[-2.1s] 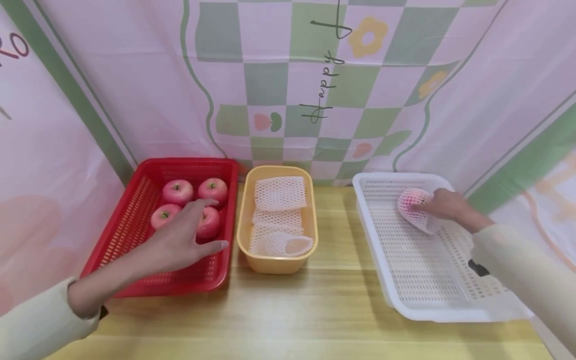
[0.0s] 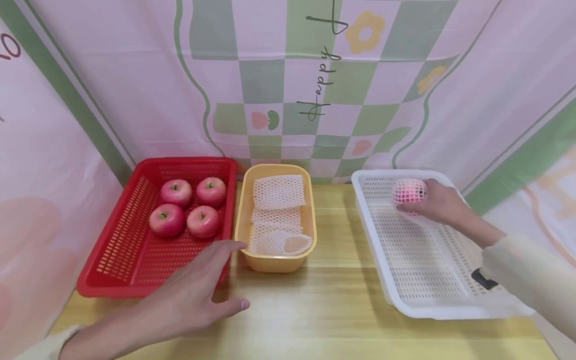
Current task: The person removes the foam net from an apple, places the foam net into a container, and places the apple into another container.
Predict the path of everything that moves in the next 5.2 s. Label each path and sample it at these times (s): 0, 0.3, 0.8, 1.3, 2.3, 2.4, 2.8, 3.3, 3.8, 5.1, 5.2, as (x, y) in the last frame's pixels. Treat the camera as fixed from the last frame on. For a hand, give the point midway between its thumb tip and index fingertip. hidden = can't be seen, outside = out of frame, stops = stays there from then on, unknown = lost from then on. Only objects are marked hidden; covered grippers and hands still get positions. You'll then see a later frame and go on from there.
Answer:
red apple: (409, 195) (402, 195) (378, 219) (363, 250) (329, 300) (325, 301) (317, 302) (314, 305) (304, 304) (289, 301) (288, 301)
white foam net: (409, 197) (402, 196) (377, 220) (361, 252) (328, 302) (324, 303) (315, 303) (313, 305) (309, 306) stops
left hand: (260, 273) (267, 285) (271, 294) (277, 301) (298, 298) (300, 298) (307, 297) (311, 300) stops
right hand: (420, 194) (411, 194) (386, 220) (368, 251) (339, 300) (335, 301) (326, 301) (321, 305) (311, 300) (326, 299) (330, 297)

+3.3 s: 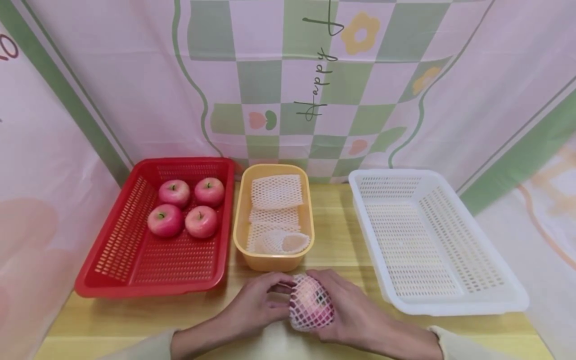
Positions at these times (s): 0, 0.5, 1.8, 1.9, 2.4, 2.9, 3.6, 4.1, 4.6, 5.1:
red apple: (311, 303) (302, 302) (287, 300) (287, 300) (282, 305) (266, 306) (229, 273) (202, 244) (191, 241) (193, 245)
white foam net: (311, 303) (306, 303) (307, 301) (308, 300) (319, 285) (327, 233) (303, 193) (284, 189) (270, 197) (265, 210)
left hand: (308, 299) (311, 302) (308, 300) (308, 301) (301, 305) (286, 305) (250, 271) (220, 236) (209, 236) (212, 242)
right hand: (319, 303) (309, 298) (323, 297) (327, 296) (339, 282) (344, 229) (321, 189) (301, 182) (286, 192) (281, 205)

